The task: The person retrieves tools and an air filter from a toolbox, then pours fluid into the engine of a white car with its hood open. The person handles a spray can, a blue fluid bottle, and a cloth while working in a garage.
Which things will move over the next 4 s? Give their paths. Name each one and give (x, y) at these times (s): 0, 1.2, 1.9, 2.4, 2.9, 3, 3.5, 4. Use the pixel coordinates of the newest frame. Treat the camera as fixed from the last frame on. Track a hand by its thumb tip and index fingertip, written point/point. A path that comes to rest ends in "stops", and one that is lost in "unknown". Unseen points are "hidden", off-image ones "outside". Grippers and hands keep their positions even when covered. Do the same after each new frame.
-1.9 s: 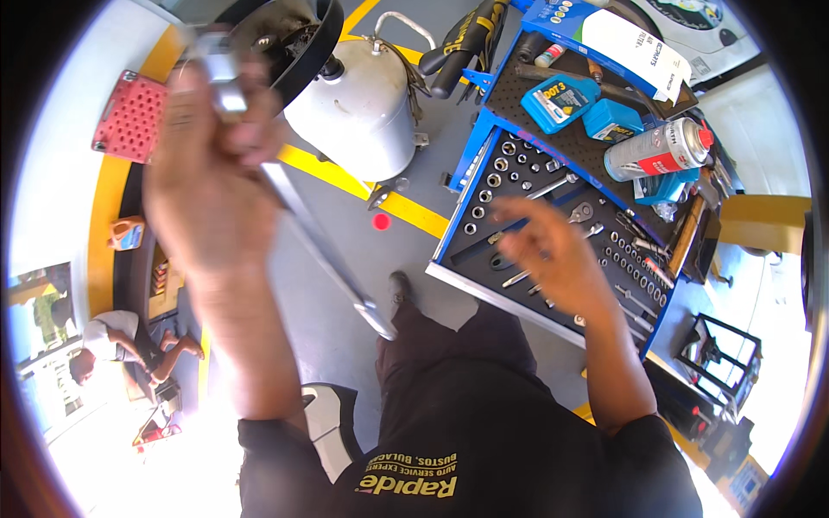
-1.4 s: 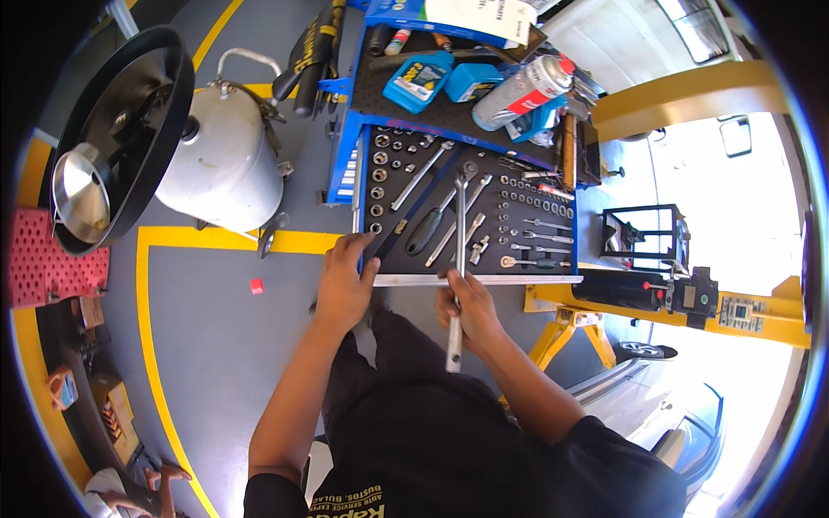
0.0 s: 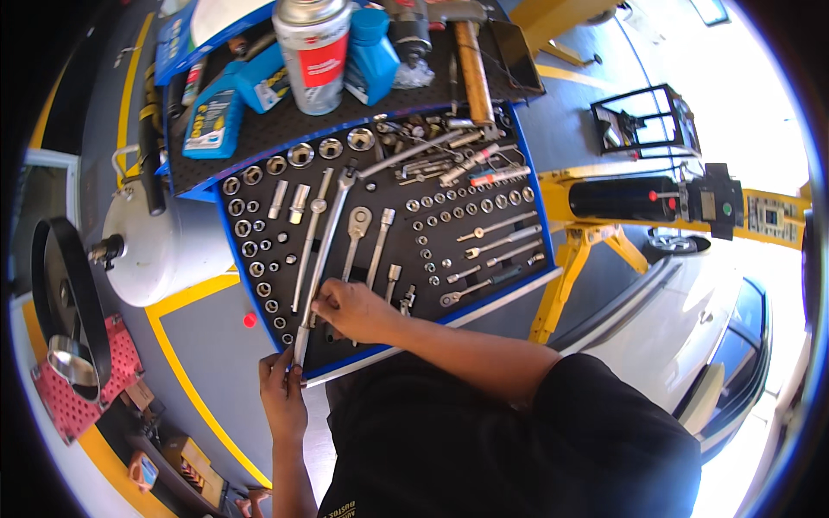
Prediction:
long chrome breaker bar: (323, 259) (322, 282) (319, 253) stops
blue drawer of sockets and ratchets: (389, 240) (384, 243) (391, 227) (391, 227) (391, 227) (391, 227) (383, 233) (363, 168)
black hex key set: hidden hidden hidden (161, 106) (130, 193) (187, 330) (330, 362) (310, 258)
grey and red impact wrench: (412, 26) (412, 26) (412, 26) (412, 26) (405, 25) (414, 22) (592, 31) (540, 314)
left hand: (295, 365)/(292, 347) (315, 354)/(312, 354) (307, 361)/(305, 352) (163, 104)/(157, 106) (117, 198)/(129, 189) (162, 333)/(177, 308) (347, 347)/(338, 346) (293, 238)/(304, 239)
right hand: (317, 306)/(327, 304) (345, 224)/(344, 185) (345, 241)/(341, 197) (453, 204)/(444, 188) (456, 34)/(432, 9) (457, 28)/(437, 9) (662, 73)/(632, 31) (576, 316)/(573, 300)

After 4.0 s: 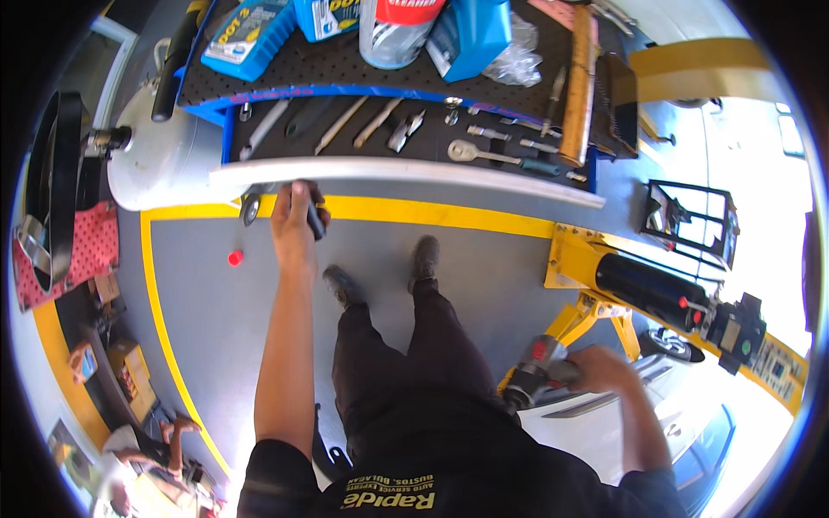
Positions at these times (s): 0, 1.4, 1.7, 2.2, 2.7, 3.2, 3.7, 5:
black hex key set: (312, 214) (390, 295) (376, 309) (448, 208) (467, 189) (485, 231) (484, 182) hidden
grey and red impact wrench: (536, 372) (355, 230) (328, 239) (336, 239) (336, 239) hidden hidden hidden
blue drawer of bit sockets and wrenches: hidden hidden hidden hidden (403, 151) (391, 193) (386, 203) hidden
left hand: (302, 184)/(315, 190) (388, 281)/(391, 290) (378, 289)/(380, 295) (381, 290)/(379, 287) (380, 254)/(378, 249) (352, 232)/(359, 237) (362, 269)/(365, 278) outside
right hand: (572, 388)/(575, 369) (379, 250)/(380, 230) (341, 264)/(346, 244) (432, 210)/(432, 213) (476, 171)/(473, 167) (477, 236)/(476, 230) (476, 203)/(492, 195) outside

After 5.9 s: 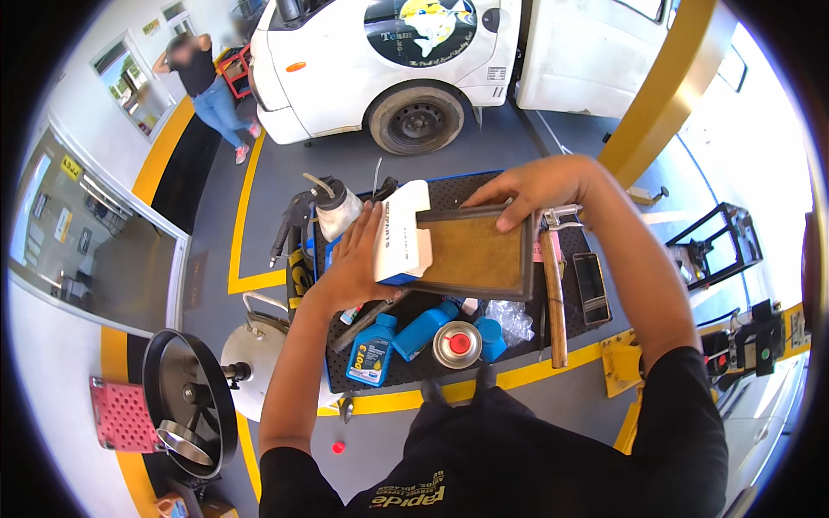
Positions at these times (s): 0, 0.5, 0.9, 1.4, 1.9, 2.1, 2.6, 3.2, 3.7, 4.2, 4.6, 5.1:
yellow pleated air filter: (466, 253) (504, 204) (510, 222) (489, 247) (453, 320) (479, 298) (407, 174) (411, 157) (453, 225) (350, 153) (215, 119) (117, 284)
white and blue air filter box: (395, 236) (344, 242) (348, 229) (347, 244) (333, 241) (360, 255) (324, 264) (316, 257) (325, 279) (340, 280) (307, 281) (292, 399)
left hand: (392, 293)/(378, 205) (365, 275)/(344, 230) (348, 284)/(321, 248) (357, 288)/(315, 253) (348, 302)/(313, 271) (353, 309)/(325, 271) (354, 301)/(309, 267) (345, 282)/(297, 265) (341, 287)/(294, 263) (328, 273)/(274, 235) (265, 252)/(201, 208) (231, 373)/(193, 345)
right hand: (501, 231)/(470, 206) (553, 147)/(516, 143) (588, 181)/(545, 180) (593, 198)/(545, 169) (579, 272)/(530, 214) (573, 214)/(527, 185) (490, 54)/(467, 90) (508, 36)/(480, 84) (504, 128)/(487, 140) (418, 9)/(434, 84) (238, 95)/(264, 21) (169, 339)/(183, 220)

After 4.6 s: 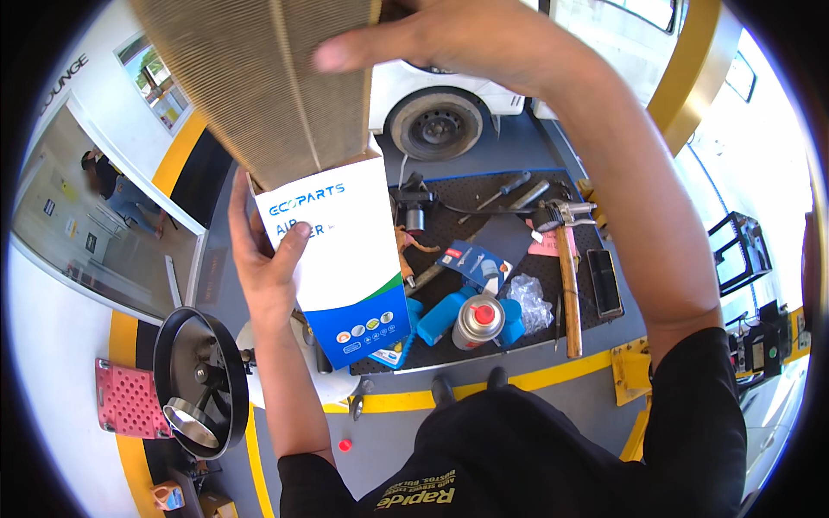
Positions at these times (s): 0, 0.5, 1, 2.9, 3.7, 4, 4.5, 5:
yellow pleated air filter: (285, 84) (166, 228) (207, 253) (274, 331) hidden hidden hidden hidden
white and blue air filter box: (339, 259) (317, 375) (352, 409) (332, 418) (314, 362) (316, 380) (322, 390) (344, 354)
small blue oil filter box: (475, 264) hidden hidden hidden (413, 207) (273, 407) (298, 410) (326, 464)
small white and red tube: (384, 282) (384, 282) (384, 282) (384, 282) (384, 282) (384, 282) (330, 275) (321, 355)
left hand: (307, 222)/(243, 179) (258, 341)/(218, 315) (291, 374)/(249, 342) (254, 388)/(227, 344) (275, 373)/(270, 350) (260, 410)/(252, 370) (273, 410)/(260, 381) (304, 362)/(282, 332)
right hand: (326, 58)/(332, 9) (212, 279)/(236, 176) (220, 294)/(243, 212) (278, 325)/(288, 279) (430, 249)/(409, 122) (344, 387)/(270, 338) (351, 284)/(337, 268) (337, 346)/(334, 335)

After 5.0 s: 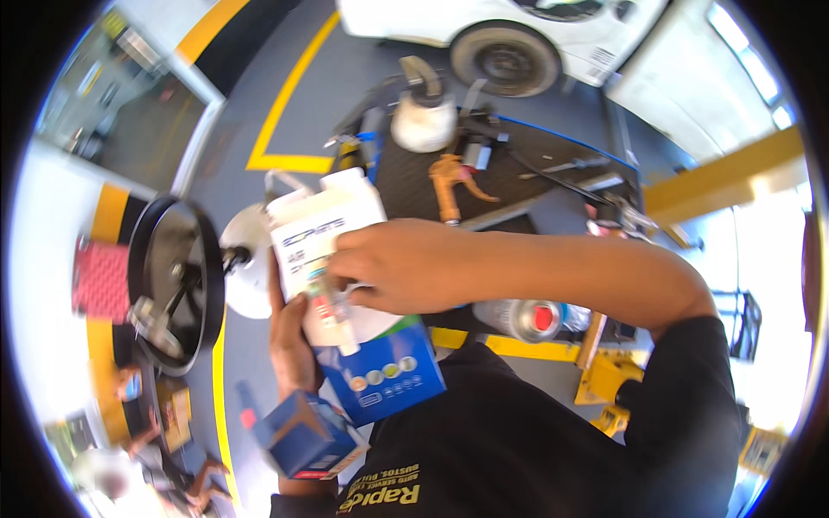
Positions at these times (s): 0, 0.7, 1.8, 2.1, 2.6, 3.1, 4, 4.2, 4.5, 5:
white and blue air filter box: (352, 298) (354, 301) (348, 254) (362, 248) (396, 223) (408, 220) (383, 214) stops
small blue oil filter box: (308, 438) (325, 467) (419, 222) (565, 245) stops
small white and red tube: (332, 311) (325, 332) (325, 236) (344, 225) (388, 190) (387, 180) (494, 173) (492, 180) stops
orange air blow gun: (448, 179) (448, 179) (448, 169) (459, 183) (587, 170) (591, 226) (611, 142) (696, 190) (671, 366) (617, 326)
dark-handled screwdriver: (576, 164) (576, 164) (576, 164) (576, 164) (576, 164) (576, 164) (595, 151) (673, 187) (666, 359) (610, 318)
wooden-handled ball-peen hammer: (591, 339) (591, 339) (591, 339) (591, 339) (591, 339) (591, 339) (591, 339) (591, 339) (591, 339) (618, 309)
left hand: (302, 301)/(281, 250) (321, 325)/(310, 275) (317, 215)/(328, 193) (343, 211)/(347, 184) (392, 175)/(384, 158) (391, 184)/(365, 148) (474, 180)/(475, 153) (465, 157)/(453, 132) (467, 378)/(467, 383) (594, 343)/(589, 346)
right hand: (353, 297)/(350, 279) (330, 444)/(299, 440) (448, 204)/(450, 164) (456, 208)/(476, 171) (585, 182)/(580, 160) (585, 244)/(597, 217) (622, 166)/(615, 137) (685, 216)/(692, 185) (657, 381)/(656, 349) (595, 332)/(604, 318)

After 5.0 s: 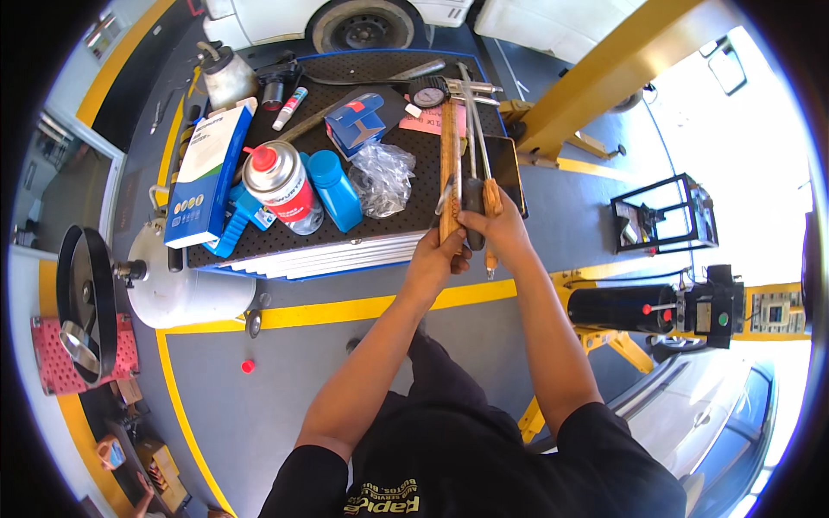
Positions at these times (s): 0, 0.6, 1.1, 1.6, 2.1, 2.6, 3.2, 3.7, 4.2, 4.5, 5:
deep blue drawer of assorted tools: hidden hidden hidden hidden hidden hidden (355, 269) (360, 284) stops
orange air blow gun: (492, 205) (522, 197) (501, 112) (484, 120) (497, 113) (545, 113) (611, 356) (416, 300) (377, 301) (374, 302) (367, 298)
dark-handled screwdriver: (473, 194) (496, 189) (483, 103) (466, 109) (480, 106) (519, 109) (566, 357) (397, 306) (365, 311) stops
wooden-handled ball-peen hammer: (449, 162) (476, 151) (474, 173) (490, 108) (394, 416) (367, 338) (377, 307) (374, 346) (360, 364) (336, 371) (328, 342)
tire inflator with dial gauge: (443, 93) (443, 93) (430, 114) (428, 122) (426, 122) hidden hidden hidden hidden hidden hidden
left hand: (461, 227)/(464, 237) (480, 178)/(481, 202) (479, 181)/(467, 211) (611, 46)/(568, 37) (277, 444)/(297, 414) (345, 284)/(346, 285) (372, 271)/(373, 263) (376, 322)/(377, 313) (369, 342)/(371, 334) (346, 352)/(344, 339) (420, 351)/(412, 344)
right hand: (459, 216)/(469, 199) (498, 220)/(485, 188) (476, 110)/(476, 108) (459, 112)/(456, 114) (472, 105)/(471, 101) (515, 106)/(508, 80) (602, 357)/(603, 333) (417, 310)/(412, 294) (384, 309)/(376, 295) (383, 310)/(369, 302) (374, 314)/(370, 312)

